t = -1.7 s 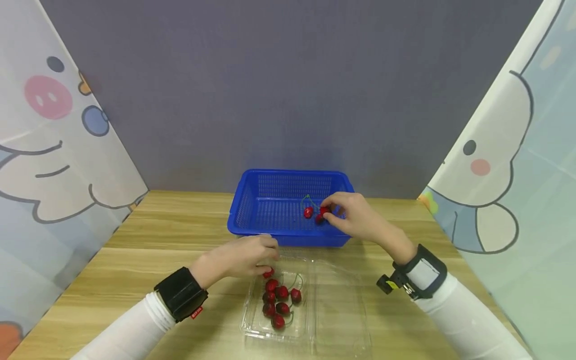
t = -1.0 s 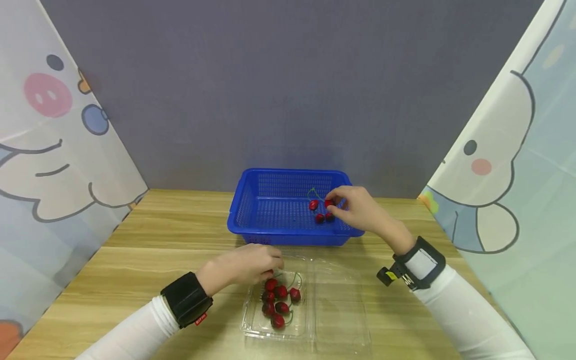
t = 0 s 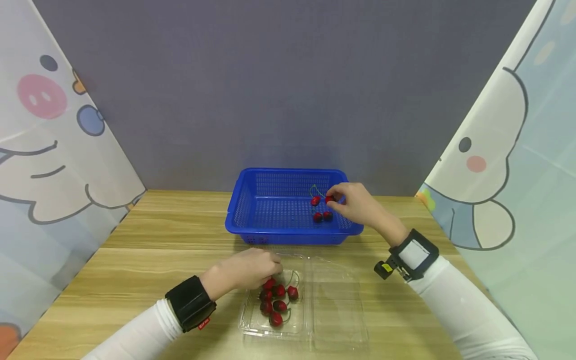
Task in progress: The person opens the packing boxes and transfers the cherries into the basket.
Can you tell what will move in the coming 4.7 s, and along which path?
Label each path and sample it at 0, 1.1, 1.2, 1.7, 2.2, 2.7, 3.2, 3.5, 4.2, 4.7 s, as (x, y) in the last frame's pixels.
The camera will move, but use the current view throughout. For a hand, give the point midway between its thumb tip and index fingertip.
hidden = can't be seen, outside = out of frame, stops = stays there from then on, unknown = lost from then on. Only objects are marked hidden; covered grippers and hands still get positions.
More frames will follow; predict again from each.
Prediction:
pair of red cherries: (322, 200) (322, 222) stops
right hand: (327, 203) (329, 205) (329, 205) (329, 207) (325, 212) (324, 215) (315, 230) (308, 242) (300, 266) (296, 272)

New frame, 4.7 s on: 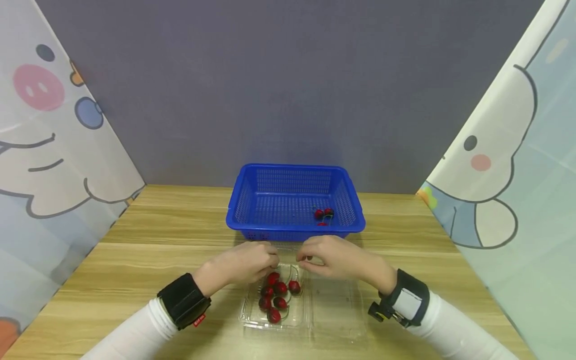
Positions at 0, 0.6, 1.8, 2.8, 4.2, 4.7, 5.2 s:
pair of red cherries: (273, 276) (273, 266) (280, 242) (273, 213) (264, 222) stops
pair of red cherries: (287, 288) (287, 288) (287, 290) (283, 290) (283, 283) (284, 280) (287, 273)
left hand: (269, 276) (266, 262) (273, 240) (264, 212) (260, 215) (260, 217) (262, 220)
right hand: (298, 270) (293, 285) (281, 302) (280, 300) (277, 294) (275, 290) (279, 282)

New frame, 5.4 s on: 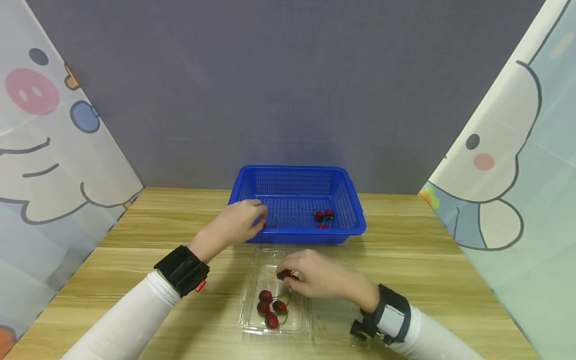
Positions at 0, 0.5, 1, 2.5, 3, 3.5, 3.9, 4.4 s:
pair of red cherries: (287, 275) (289, 270) (295, 262) (319, 224) (324, 215) (330, 204) (330, 201) (329, 197)
left hand: (261, 225) (265, 225) (265, 227) (277, 257) (279, 274) (278, 288) (273, 301) (268, 303)
right hand: (279, 285) (281, 278) (287, 265) (313, 222) (320, 212) (326, 201) (326, 198) (324, 193)

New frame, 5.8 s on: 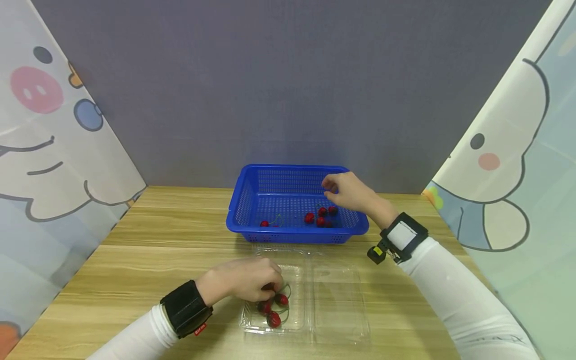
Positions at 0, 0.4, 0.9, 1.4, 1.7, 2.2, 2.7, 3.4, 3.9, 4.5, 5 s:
pair of red cherries: (275, 294) (275, 293) (276, 290) (273, 288) (273, 285) (273, 279) (274, 272) (274, 262) (272, 252) (271, 238) (263, 225)
left hand: (268, 301) (269, 302) (271, 298) (270, 294) (270, 291) (269, 286) (270, 279) (270, 268) (267, 257) (265, 243) (256, 231)
right hand: (324, 192) (322, 196) (323, 201) (322, 205) (320, 208) (320, 216) (317, 232) (308, 262) (295, 273) (283, 293) (271, 313)

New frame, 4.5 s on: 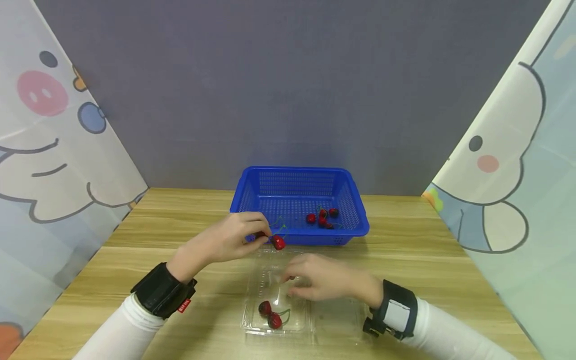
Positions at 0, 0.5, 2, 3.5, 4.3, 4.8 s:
pair of red cherries: (272, 239) (264, 226) (256, 213) hidden hidden hidden
pair of red cherries: (270, 315) (270, 315) (273, 313) (274, 298) (289, 264) (305, 237)
left hand: (266, 244) (258, 232) (254, 214) (254, 221) (251, 227) (250, 232)
right hand: (283, 294) (272, 314) (267, 326) (268, 310) (285, 271) (302, 243)

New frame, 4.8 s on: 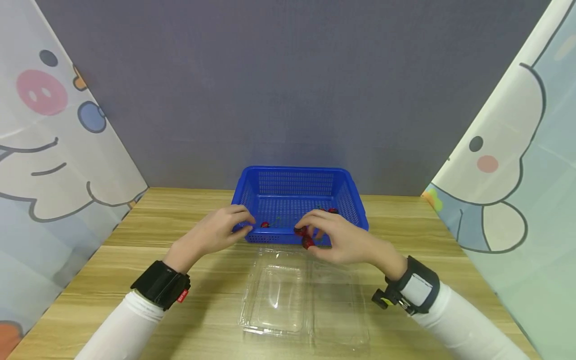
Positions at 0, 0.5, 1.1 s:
pair of red cherries: (304, 237) (318, 215) (332, 206)
right hand: (301, 242) (316, 219) (332, 209)

